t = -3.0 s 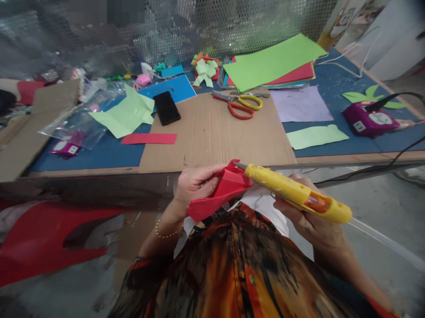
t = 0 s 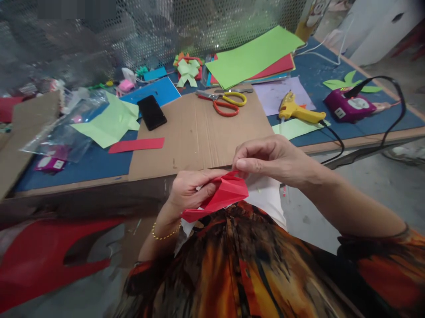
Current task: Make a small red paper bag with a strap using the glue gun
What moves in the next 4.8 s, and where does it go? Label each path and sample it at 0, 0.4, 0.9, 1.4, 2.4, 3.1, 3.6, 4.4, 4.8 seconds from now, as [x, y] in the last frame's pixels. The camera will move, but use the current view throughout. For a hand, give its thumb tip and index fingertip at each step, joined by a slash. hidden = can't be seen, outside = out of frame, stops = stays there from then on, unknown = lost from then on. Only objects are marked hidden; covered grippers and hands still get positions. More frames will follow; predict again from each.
red folded paper bag: [222, 195] [223, 193] [219, 193] [218, 195] [218, 195] [217, 193] [224, 193] [226, 209] [225, 205]
left hand: [299, 175]/[311, 168] [301, 176]/[311, 171] [298, 176]/[307, 168] [304, 178]/[309, 172] [304, 178]/[307, 178] [300, 179]/[308, 171] unknown
right hand: [308, 161]/[316, 170] [310, 159]/[317, 174] [318, 167]/[321, 168] [318, 169]/[322, 171] [319, 175]/[308, 174] [324, 181]/[302, 176] [322, 178]/[305, 185] [318, 186]/[320, 191] [319, 181]/[322, 190]

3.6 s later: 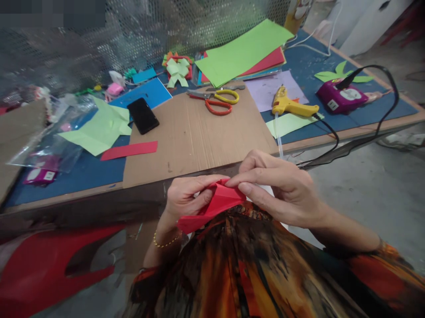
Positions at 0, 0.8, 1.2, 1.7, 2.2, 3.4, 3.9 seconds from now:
red folded paper bag: [216, 204] [220, 218] [219, 214] [219, 209] [221, 211] [222, 204] [215, 204]
right hand: [318, 180]/[301, 187] [315, 187]/[317, 192] [316, 182]/[319, 191] [315, 182]/[314, 188] [321, 186]/[325, 193] [319, 181]/[326, 189] [324, 185]/[333, 188]

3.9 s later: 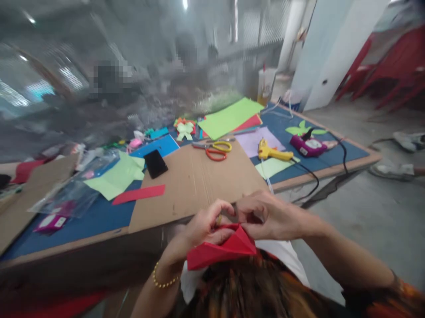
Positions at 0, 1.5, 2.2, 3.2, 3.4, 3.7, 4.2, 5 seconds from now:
red folded paper bag: [224, 247] [232, 313] [248, 277] [252, 287] [255, 299] [265, 305] [256, 238] [237, 236]
left hand: [316, 227]/[312, 215] [341, 276]/[331, 255] [338, 239]/[336, 240] [379, 270]/[355, 247] [383, 266]/[351, 240] [374, 248]/[349, 247] [340, 219]/[332, 204] [296, 210]/[289, 204]
right hand: [324, 226]/[332, 228] [340, 262]/[355, 276] [351, 226]/[353, 232] [350, 257]/[343, 233] [360, 266]/[344, 234] [380, 273]/[358, 243] [365, 214]/[339, 199] [337, 219]/[331, 198]

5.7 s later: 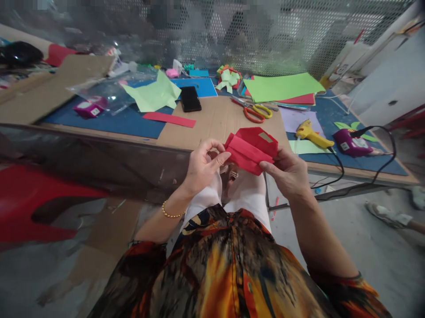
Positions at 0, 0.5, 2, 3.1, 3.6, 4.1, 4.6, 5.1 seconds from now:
red folded paper bag: [251, 149] [245, 151] [272, 74] [269, 94] [267, 103] [272, 108] [274, 116] [275, 109]
left hand: [315, 145]/[302, 147] [310, 146]/[297, 142] [321, 104]/[320, 94] [317, 101]/[308, 111] [308, 109]/[301, 114] [307, 115]/[298, 115] [315, 121]/[307, 127] [315, 113]/[308, 119]
right hand: [339, 157]/[340, 144] [337, 154]/[338, 143] [341, 109]/[345, 93] [328, 116]/[328, 95] [326, 119]/[328, 101] [329, 113]/[326, 114] [325, 119]/[325, 123] [337, 98]/[337, 115]

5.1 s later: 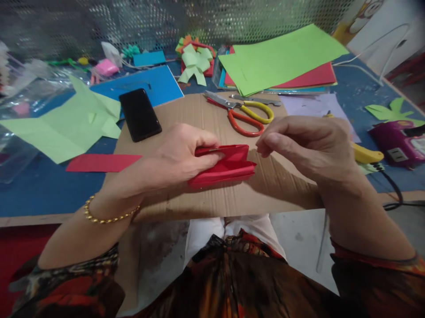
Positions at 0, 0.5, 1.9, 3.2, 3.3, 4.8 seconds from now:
red folded paper bag: [224, 168] [220, 176] [226, 176] [215, 180] [214, 179] [213, 149]
left hand: [298, 149]/[289, 162] [300, 153]/[289, 165] [308, 162]/[289, 169] [308, 161]/[303, 169] [305, 151]/[298, 148] [298, 148]/[298, 145]
right hand: [334, 130]/[337, 148] [311, 159]/[319, 167] [317, 154]/[329, 168] [314, 171]/[302, 138] [316, 166]/[304, 140] [322, 140]/[316, 131]

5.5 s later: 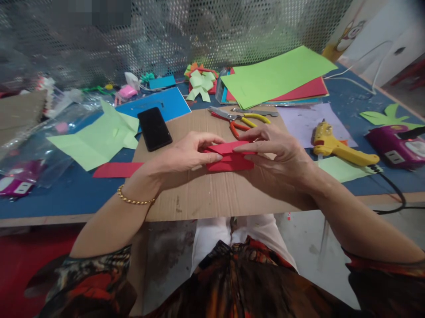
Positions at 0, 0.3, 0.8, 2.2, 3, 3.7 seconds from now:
red folded paper bag: [230, 157] [229, 158] [233, 155] [228, 135] [219, 139] [212, 129]
left hand: [302, 154]/[310, 146] [307, 155]/[310, 147] [307, 148]/[308, 149] [306, 146]/[312, 137] [306, 127]/[300, 139] [313, 133]/[310, 112]
right hand: [322, 149]/[310, 148] [318, 155]/[310, 154] [329, 136]/[317, 122] [326, 142]/[317, 119] [331, 123]/[322, 132] [336, 120]/[336, 132]

